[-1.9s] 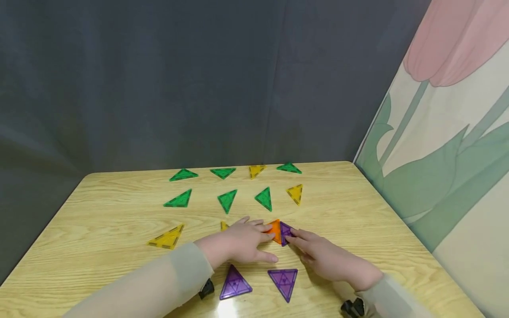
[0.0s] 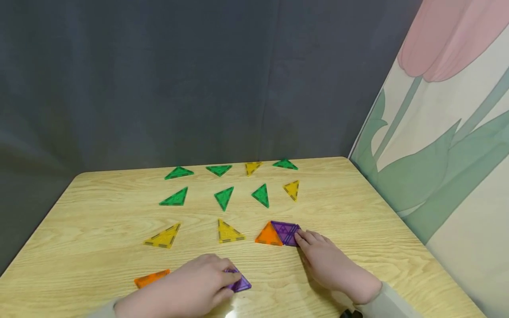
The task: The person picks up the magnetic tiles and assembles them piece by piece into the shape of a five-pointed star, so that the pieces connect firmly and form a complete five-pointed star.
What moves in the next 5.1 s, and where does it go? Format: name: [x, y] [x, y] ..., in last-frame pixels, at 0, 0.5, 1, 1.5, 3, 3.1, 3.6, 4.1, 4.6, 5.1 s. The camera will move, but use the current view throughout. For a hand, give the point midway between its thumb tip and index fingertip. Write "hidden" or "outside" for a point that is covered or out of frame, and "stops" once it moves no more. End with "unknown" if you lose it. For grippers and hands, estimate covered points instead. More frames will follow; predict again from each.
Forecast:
purple triangle tile: [239, 282] [258, 270] [271, 254] [263, 250] stops
orange triangle tile: [151, 279] [151, 279] [151, 279] hidden [306, 270] [305, 265] [300, 257] [283, 247] stops
yellow triangle tile: [228, 233] [228, 233] [228, 233] [228, 233] [228, 233] [228, 233] [228, 233] [228, 233] [228, 233] [217, 228]
left hand: [247, 286] [262, 298] [277, 272] [206, 268] [314, 289] [314, 283] [310, 274] [198, 225] [150, 242] [176, 246]
right hand: [303, 245] [303, 244] [303, 245] [303, 244] [304, 233] [303, 233] [303, 235] [301, 239] [294, 228] [233, 243]

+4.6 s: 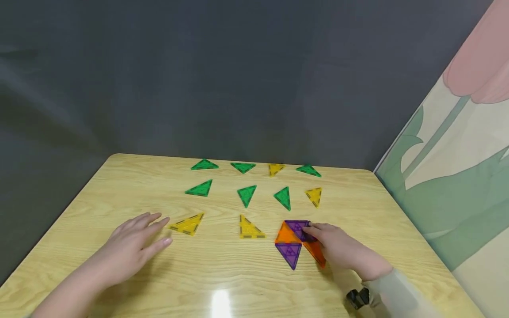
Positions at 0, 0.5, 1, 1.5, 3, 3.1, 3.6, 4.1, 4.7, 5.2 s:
yellow triangle tile: [188, 224] [191, 223] [200, 228] [204, 228] [208, 230] stops
yellow triangle tile: [249, 229] [246, 225] [238, 228] [224, 227] stops
green triangle tile: [201, 189] [201, 189] [201, 189] [201, 189] [201, 189] [203, 189] [207, 187] [215, 191] [224, 194] [224, 197]
green triangle tile: [247, 194] [247, 194] [247, 194] [247, 194] [247, 194] [247, 194] [246, 200] [244, 198] [234, 197] [235, 196]
left hand: [179, 229] [199, 236] [202, 240] [199, 236] [198, 200] [200, 192] [214, 192] [218, 197] [224, 201] [216, 180]
right hand: [315, 234] [253, 240] [248, 241] [239, 233] [255, 201] [261, 193] [246, 204] [251, 196] [245, 192] [249, 183]

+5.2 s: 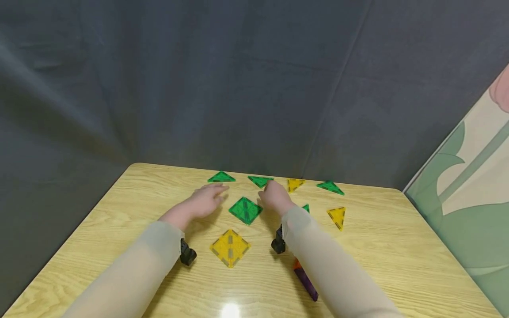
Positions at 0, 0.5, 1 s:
green triangle tile: [221, 178] [225, 177] [237, 179]
green triangle tile: [260, 181] [255, 181] [242, 184]
right hand: [266, 198] [262, 189] [252, 193]

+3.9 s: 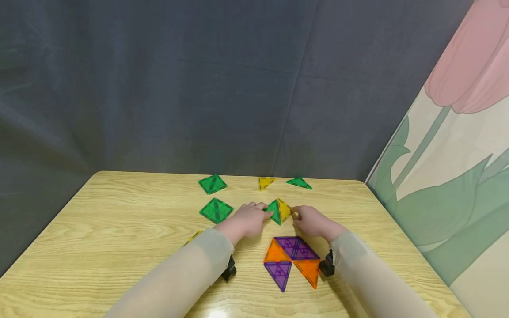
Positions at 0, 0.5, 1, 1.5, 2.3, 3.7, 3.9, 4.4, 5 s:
orange triangle tile: [276, 253] [276, 253] [276, 253] [276, 253] [276, 253] [279, 253] [272, 259] [233, 292] [232, 293]
purple triangle tile: [288, 245] [288, 245] [288, 245] [288, 245] [288, 245] [288, 247] [282, 253] [248, 284] [249, 283]
purple triangle tile: [304, 251] [304, 251] [304, 251] [304, 251] [304, 251] [301, 252] [296, 259] [264, 291] [267, 293]
purple triangle tile: [279, 273] [279, 273] [279, 273] [279, 273] [279, 273] [284, 277] [275, 283] outside outside
orange triangle tile: [309, 270] [309, 270] [309, 270] [309, 270] [309, 270] [310, 272] [303, 281] outside outside
green triangle tile: [298, 182] [298, 182] [299, 183] [282, 185] [277, 182] stops
left hand: [273, 218] [275, 214] [265, 194] [267, 195] [272, 197] unknown
right hand: [298, 216] [300, 214] [315, 188] [295, 195] [280, 194] [313, 260] [309, 279] [279, 314] [302, 298]

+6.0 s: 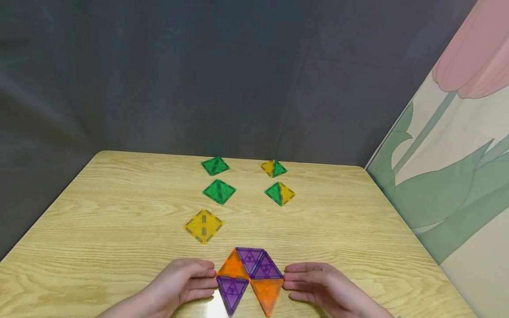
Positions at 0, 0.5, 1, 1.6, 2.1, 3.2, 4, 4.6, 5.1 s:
orange triangle tile: [233, 267] [233, 265] [237, 264] [237, 263] [238, 257] [240, 254] [242, 251] [248, 240] [253, 232]
purple triangle tile: [250, 259] [249, 257] [252, 256] [252, 255] [254, 248] [256, 246] [256, 243] [260, 231] [264, 223]
purple triangle tile: [266, 269] [265, 264] [267, 264] [268, 265] [269, 259] [271, 254] [272, 252] [275, 239] [279, 230]
purple triangle tile: [232, 292] [233, 288] [236, 292] [235, 290] [236, 283] [241, 276] [248, 270] [255, 257] [259, 248]
orange triangle tile: [267, 292] [266, 288] [269, 288] [269, 289] [269, 283] [269, 276] [270, 270] [275, 256] [278, 246]
left hand: [217, 267] [226, 266] [232, 274] [234, 270] [233, 263] [232, 260] [237, 261] [241, 252] [246, 246]
right hand: [296, 271] [287, 268] [284, 270] [284, 271] [285, 267] [286, 264] [286, 263] [295, 250] [297, 243]

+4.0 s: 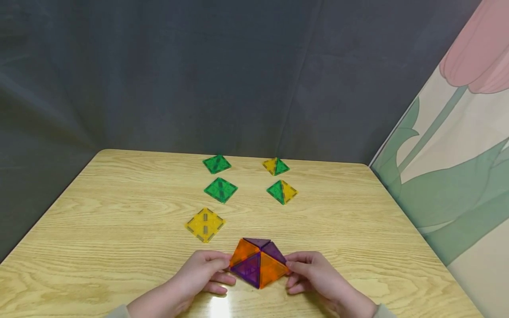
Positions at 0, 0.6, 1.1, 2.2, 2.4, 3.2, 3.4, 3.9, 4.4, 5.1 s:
orange triangle tile: [243, 251] [249, 240] [254, 232] [251, 236] stops
purple triangle tile: [258, 242] [261, 230] [265, 222] hidden hidden [261, 223] [261, 223] [261, 223] [261, 223] hidden
purple triangle tile: [274, 252] [277, 239] [280, 230] stops
purple triangle tile: [249, 269] [256, 256] [261, 248] [259, 252] stops
orange triangle tile: [271, 270] [276, 256] [280, 246] [276, 252] stops
yellow triangle tile: [197, 225] [197, 225] [197, 225] [197, 225] [197, 225] [193, 235] [193, 236] [230, 208] [259, 208] [260, 212]
yellow triangle tile: [214, 224] [214, 224] [214, 224] [214, 224] [214, 224] [210, 232] [208, 234] [247, 208] [274, 208] [272, 213]
left hand: [238, 261] [242, 251] [247, 246] [187, 217] [187, 218] [191, 229] [191, 230] [227, 204] [256, 206] [259, 213]
right hand: [288, 263] [297, 250] [300, 243] [234, 217] [234, 217] [226, 224] [223, 225] [262, 207] [286, 208] [282, 212]

